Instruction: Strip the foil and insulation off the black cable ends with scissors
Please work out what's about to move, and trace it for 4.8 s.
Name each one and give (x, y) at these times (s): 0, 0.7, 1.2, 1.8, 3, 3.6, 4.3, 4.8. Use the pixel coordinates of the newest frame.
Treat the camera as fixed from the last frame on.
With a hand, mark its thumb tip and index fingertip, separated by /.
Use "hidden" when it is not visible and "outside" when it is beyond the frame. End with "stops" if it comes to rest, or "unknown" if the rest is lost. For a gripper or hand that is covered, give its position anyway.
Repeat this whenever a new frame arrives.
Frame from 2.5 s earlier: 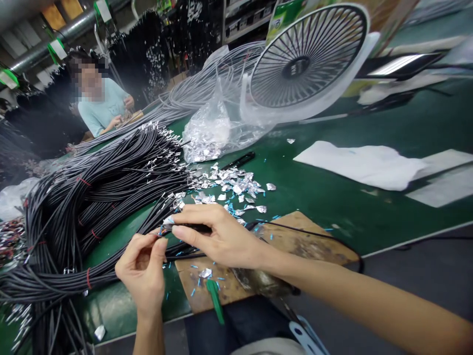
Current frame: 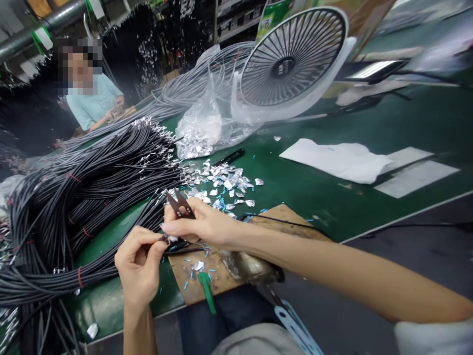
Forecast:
small black scissors: (180, 206) (181, 216) (205, 188) (191, 217) (192, 222) (192, 205) (193, 214) (195, 208)
black cable: (160, 239) (161, 236) (164, 241) (161, 230) stops
left hand: (164, 237)/(164, 243) (165, 235)/(163, 235) (158, 232)/(165, 256) (163, 232)/(163, 238) (165, 233)/(167, 236) stops
right hand: (160, 229)/(177, 235) (161, 219)/(179, 227) (200, 191)/(186, 197) (173, 215)/(170, 222) (182, 220)/(174, 225) (175, 217)/(179, 224) (180, 218)/(182, 227) (179, 219)/(184, 229)

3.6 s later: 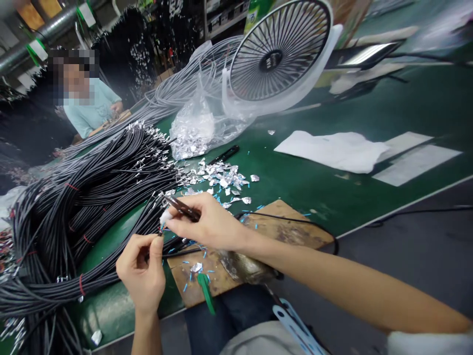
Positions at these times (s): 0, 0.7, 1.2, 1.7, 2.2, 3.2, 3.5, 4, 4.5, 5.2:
small black scissors: (183, 209) (186, 218) (187, 212) (187, 210) (186, 218) (186, 240) (185, 248) (195, 181) (190, 209) (181, 226)
black cable: (159, 236) (160, 235) (159, 236) (160, 236) (161, 237) (167, 249) (159, 253) hidden hidden hidden
black cable: hidden hidden hidden hidden hidden (142, 233) (129, 226) (149, 210) (161, 217) (160, 218)
left hand: (157, 236)/(160, 244) (160, 236)/(162, 243) (159, 237)/(162, 243) (157, 238)/(162, 244) (157, 236)/(161, 242) (147, 235)/(146, 237) (110, 227)/(114, 223) (151, 216)/(144, 196) (160, 221)/(162, 216) (157, 218)/(166, 223)
right hand: (168, 222)/(172, 229) (173, 222)/(175, 232) (172, 224)/(177, 234) (169, 225)/(164, 226) (167, 229)/(153, 221) (189, 239)/(181, 245) (189, 244)/(187, 249) (173, 182)/(177, 198) (169, 207)/(166, 214) (174, 214)/(160, 210)

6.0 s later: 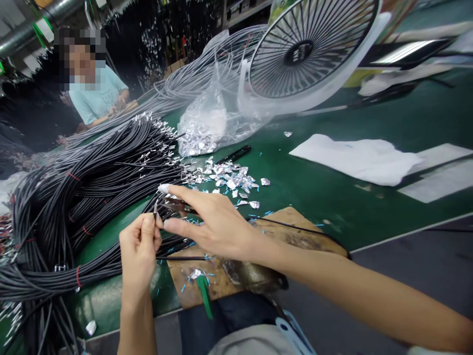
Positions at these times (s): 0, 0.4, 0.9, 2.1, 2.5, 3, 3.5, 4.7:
small black scissors: (181, 209) (193, 204) (193, 229) (195, 218) (200, 211) (196, 237) (192, 224) (194, 214)
black cable: (156, 218) (165, 221) (164, 220) (155, 222) (156, 219) (165, 227) (160, 225) (161, 221)
left hand: (160, 210)/(161, 233) (169, 221)/(171, 224) (170, 219)/(169, 220) (154, 220)/(154, 221) (155, 219)/(163, 229) (168, 225)/(161, 257) (163, 222)/(168, 247) (164, 219)/(166, 235)
right hand: (162, 217)/(158, 192) (173, 204)/(181, 211) (189, 215)/(183, 224) (169, 217)/(160, 221) (172, 211)/(167, 212) (180, 221)/(174, 230) (177, 216)/(167, 224) (170, 215)/(157, 211)

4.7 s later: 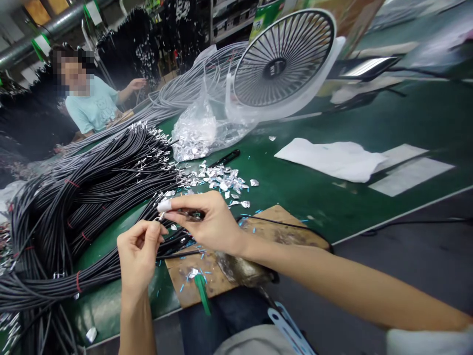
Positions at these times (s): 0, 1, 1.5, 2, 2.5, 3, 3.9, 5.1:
small black scissors: (188, 214) (192, 194) (182, 220) (193, 201) (166, 221) (184, 217) (188, 215) (189, 219)
left hand: (161, 220)/(164, 236) (163, 224)/(166, 223) (158, 222)/(166, 232) (153, 224)/(155, 226) (149, 220)/(156, 247) (154, 221)/(162, 243) (156, 225)/(158, 228) (149, 227)/(151, 219)
right hand: (167, 215)/(155, 212) (173, 198)/(172, 204) (177, 214)/(172, 219) (165, 201)/(170, 209) (160, 222)/(164, 216) (166, 215)/(163, 222) (171, 214)/(171, 228) (162, 215)/(159, 230)

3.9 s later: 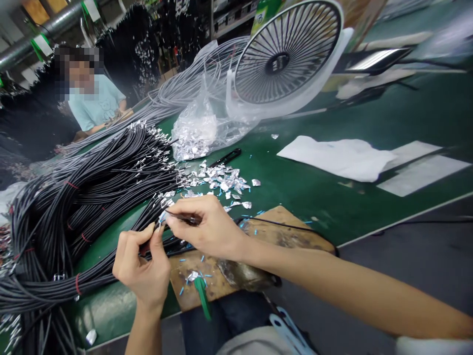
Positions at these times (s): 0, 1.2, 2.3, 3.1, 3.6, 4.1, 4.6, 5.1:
small black scissors: (186, 218) (187, 223) (187, 217) (186, 215) (184, 201) (186, 207) (186, 220) (187, 219)
left hand: (154, 228)/(155, 231) (146, 230)/(148, 222) (159, 231)/(164, 239) (162, 232)/(163, 236) (157, 231)/(159, 238) (149, 229)/(155, 230) (144, 234)/(149, 234) (148, 232)/(149, 235)
right hand: (169, 218)/(169, 231) (160, 219)/(157, 234) (157, 224)/(178, 235) (162, 218)/(176, 228) (168, 196)/(169, 202) (166, 216)/(174, 227) (158, 219)/(154, 233) (159, 220)/(166, 236)

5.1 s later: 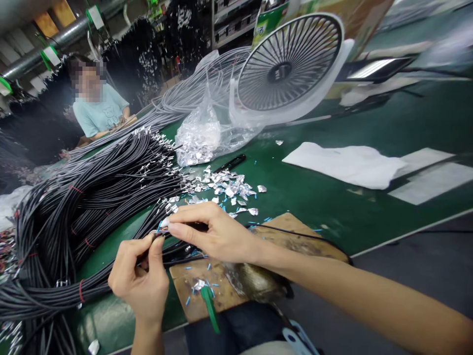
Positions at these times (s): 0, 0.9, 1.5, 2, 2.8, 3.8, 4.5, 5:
small black scissors: (195, 226) (196, 228) (189, 224) (187, 209) (199, 225) (190, 220) (186, 214) (186, 223)
black cable: (156, 235) (155, 236) (167, 237) (165, 235) (157, 234) (158, 240) (164, 239) (165, 243)
left hand: (154, 238)/(156, 241) (152, 238)/(161, 252) (163, 237)/(170, 256) (164, 235)/(167, 237) (157, 239)/(159, 243) (157, 240)/(156, 264) (162, 238)/(168, 252) (156, 235)/(160, 266)
right hand: (167, 226)/(173, 243) (167, 224)/(161, 232) (168, 224)/(180, 233) (168, 221)/(177, 223) (171, 223)/(170, 238) (161, 228)/(167, 230) (165, 233)/(179, 235) (160, 229)/(180, 237)

